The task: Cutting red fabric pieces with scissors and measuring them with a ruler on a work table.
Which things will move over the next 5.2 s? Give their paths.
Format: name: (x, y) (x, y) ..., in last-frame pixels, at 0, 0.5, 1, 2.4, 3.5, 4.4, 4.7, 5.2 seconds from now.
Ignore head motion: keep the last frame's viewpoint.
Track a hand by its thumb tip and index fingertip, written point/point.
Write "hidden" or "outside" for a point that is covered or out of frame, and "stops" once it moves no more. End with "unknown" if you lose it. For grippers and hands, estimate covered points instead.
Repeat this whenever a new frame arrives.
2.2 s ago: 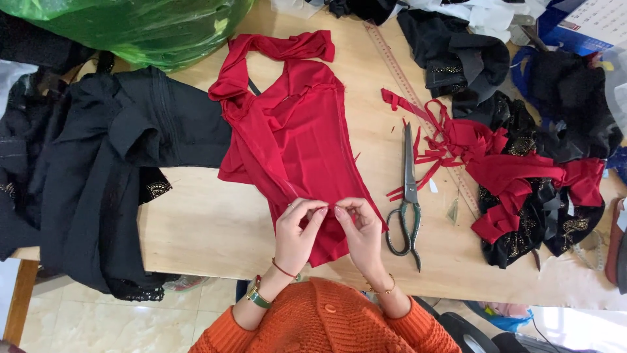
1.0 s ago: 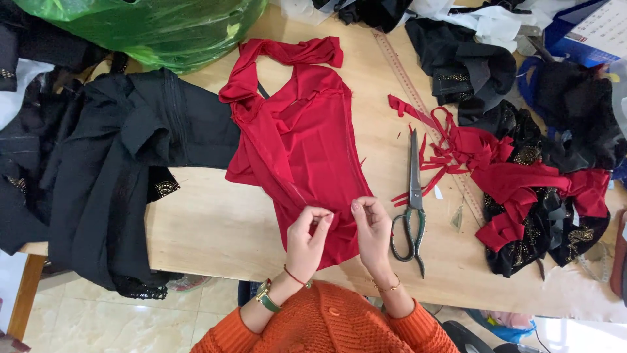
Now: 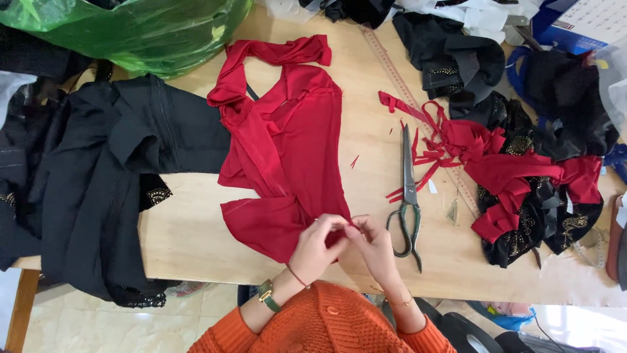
red long-sleeved garment: (289, 160) (297, 156) (299, 155) (299, 155) (325, 157) (334, 156) (345, 158) (332, 151)
long wide red fabric piece: (517, 178) (517, 178) (517, 178) (517, 178) (517, 178) (517, 178) (527, 174) (533, 174)
left hand: (348, 239)/(346, 223) (337, 222)/(336, 217) (338, 224)/(343, 217) (337, 216)/(338, 218) (342, 224)/(346, 229) (326, 233)/(323, 240) (322, 227)/(316, 221) (310, 202)/(289, 188)
right hand: (345, 228)/(345, 224) (343, 223)/(346, 221) (343, 221)/(346, 223) (346, 221)/(342, 222) (353, 217)/(349, 221) (400, 214)/(403, 201) (504, 199)/(529, 191) (491, 210)/(483, 207)

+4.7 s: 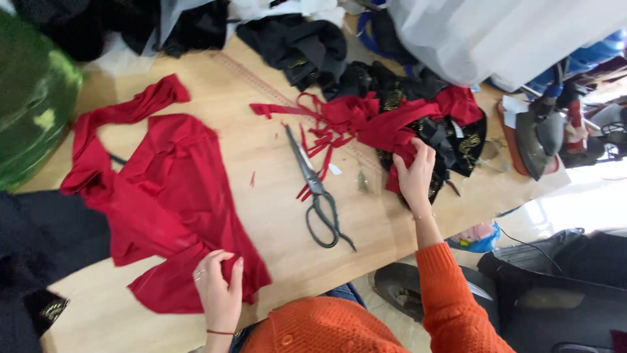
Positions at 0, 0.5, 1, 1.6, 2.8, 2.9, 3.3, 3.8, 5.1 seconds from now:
red long-sleeved garment: (171, 206) (173, 197) (185, 205) (171, 206) stops
long wide red fabric piece: (404, 126) (410, 123) (408, 125) (431, 144) (315, 188) (312, 191) (304, 189) (298, 189) (279, 247)
left hand: (239, 260)/(231, 257) (226, 239)/(196, 237) (222, 258)/(202, 257) (317, 229)/(299, 208) (216, 176)/(212, 170) (212, 184)/(210, 175) (194, 210)/(183, 192) (185, 220)/(181, 200) (126, 320)/(132, 300)
right hand: (395, 156)/(410, 140) (387, 171)/(383, 170) (423, 115)/(412, 103) (461, 114)/(464, 126) (371, 183)/(361, 174) (375, 174)/(366, 160) (375, 174)/(371, 161) (375, 178)/(381, 173) (360, 169)/(356, 162)

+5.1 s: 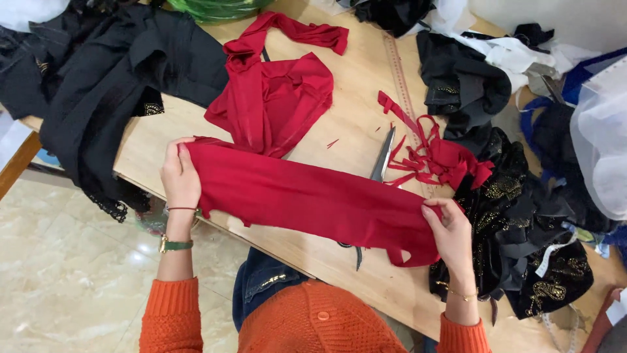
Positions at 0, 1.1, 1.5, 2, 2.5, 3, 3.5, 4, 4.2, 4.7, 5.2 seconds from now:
red long-sleeved garment: (272, 98) (272, 98) (266, 110) (247, 107) (233, 110) (235, 113) (193, 78) (139, 61) (207, 113) (235, 136) (201, 75)
long wide red fabric piece: (309, 199) (407, 205) (487, 196) (462, 183) stops
large tailor's scissors: (377, 175) (377, 175) (377, 175) (359, 161) (327, 111) stops
left hand: (181, 146)/(195, 138) (270, 152)/(277, 146) (267, 97)/(245, 83) (196, 96)/(195, 96) (239, 130)/(232, 113) (233, 133)/(230, 125) (156, 146)/(142, 134) (75, 88)/(60, 87) (200, 109)/(202, 97) (236, 118)/(235, 115) outside
right hand: (424, 208)/(426, 199) (477, 236)/(475, 215) (543, 231)/(558, 213) (362, 196)/(371, 184) (308, 114)/(309, 103) (306, 87)/(310, 86) (280, 129)/(279, 115) (251, 180)/(272, 178) (326, 187)/(336, 182) (337, 176)/(344, 175) (309, 225)/(313, 234)

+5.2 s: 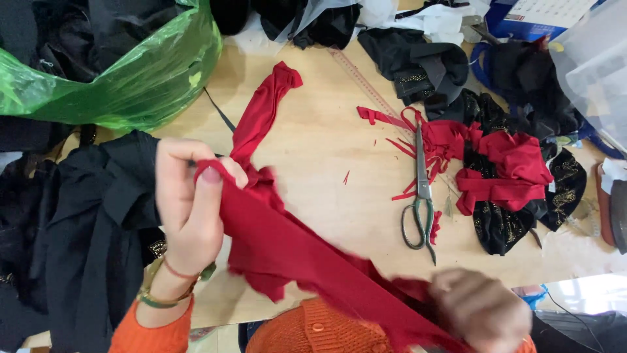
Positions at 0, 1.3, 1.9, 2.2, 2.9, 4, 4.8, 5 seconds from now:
red long-sleeved garment: (294, 245) (301, 232) (294, 234) stops
clear plastic ruler: (392, 118) (402, 130) (406, 100) (447, 110) (486, 69) (372, 223) (366, 233) (362, 235)
long tangled red fabric strip: (392, 122) (395, 123) (394, 124) (401, 124) (409, 141) (397, 148) stops
left hand: (213, 167)/(215, 170) (248, 216)/(246, 209) (243, 210)/(248, 209) (242, 208)/(250, 212) (245, 211)/(256, 212) (240, 209)/(245, 221) (240, 214)/(247, 213) (235, 216)/(241, 212)
right hand: (403, 281)/(412, 287) (399, 140)/(405, 135) (407, 104)/(404, 99) (448, 63)/(435, 60) (558, 33)/(551, 4) (364, 226)/(369, 229) (351, 213)/(347, 213) (331, 221)/(323, 210)

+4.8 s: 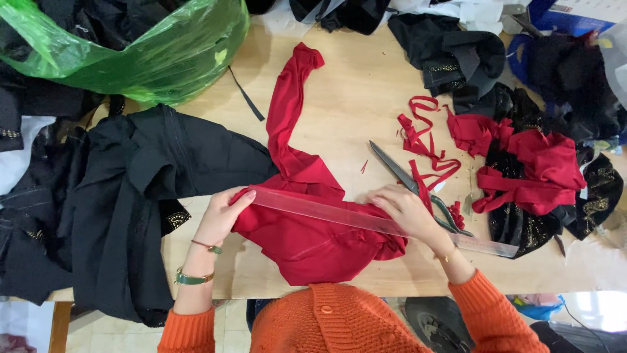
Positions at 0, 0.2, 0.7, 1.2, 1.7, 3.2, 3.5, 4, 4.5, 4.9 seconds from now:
red long-sleeved garment: (312, 218) (311, 218) (310, 218) (301, 207) (301, 212) (284, 212) (285, 212) (286, 211) (284, 210) (275, 217)
clear plastic ruler: (382, 224) (379, 225) (378, 220) (364, 230) (291, 249) (248, 229) (250, 226) (263, 226) (244, 241) (229, 301)
left hand: (259, 193)/(266, 192) (254, 194)/(260, 191) (253, 189)/(257, 186) (337, 223)/(332, 204) (274, 238)/(276, 238) (226, 223)/(227, 222) (224, 221)/(225, 220) (257, 226)/(251, 197) (275, 236)/(270, 235) (234, 292)/(230, 298)
right hand: (370, 202)/(365, 201) (348, 209)/(341, 197) (349, 211)/(344, 211) (340, 226)/(336, 222) (322, 217)/(326, 228) (289, 222)/(288, 221) (291, 219)/(289, 220) (291, 227)/(288, 225) (282, 239)/(277, 237) (262, 249)/(241, 256)

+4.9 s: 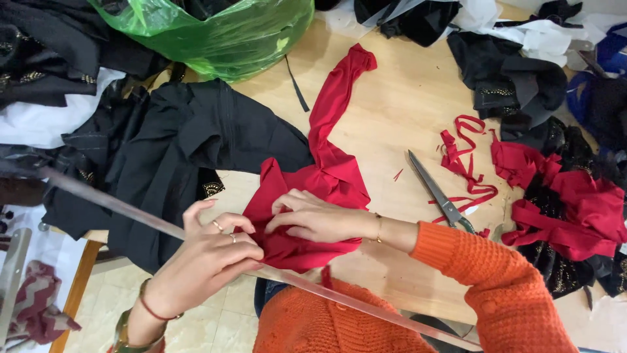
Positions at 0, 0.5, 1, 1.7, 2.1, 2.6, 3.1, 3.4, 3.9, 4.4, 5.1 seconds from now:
clear plastic ruler: (255, 267) (249, 266) (263, 240) (279, 227) (266, 236) (254, 247) (279, 226) (269, 221) (247, 212) (243, 207) (247, 214)
short thin red fabric strip: (326, 279) (326, 279) hidden hidden (422, 191) stops
left hand: (261, 259)/(256, 265) (241, 252)/(242, 256) (245, 232)/(245, 230) (259, 215)/(258, 215) (248, 224)/(248, 225) (239, 238)/(238, 238) (267, 218)/(266, 218) (267, 216)/(265, 215) (265, 212)/(263, 212) (264, 206)/(263, 206) (303, 221)/(301, 219)
right hand: (289, 228)/(268, 231) (306, 241)/(296, 229) (345, 217)/(338, 210) (321, 258)/(308, 227) (417, 193)/(430, 172) (317, 218)/(314, 216) (354, 207)/(348, 208) (385, 191)/(376, 184) (320, 210)/(320, 203) (322, 215)/(323, 215) (309, 224)/(308, 222)

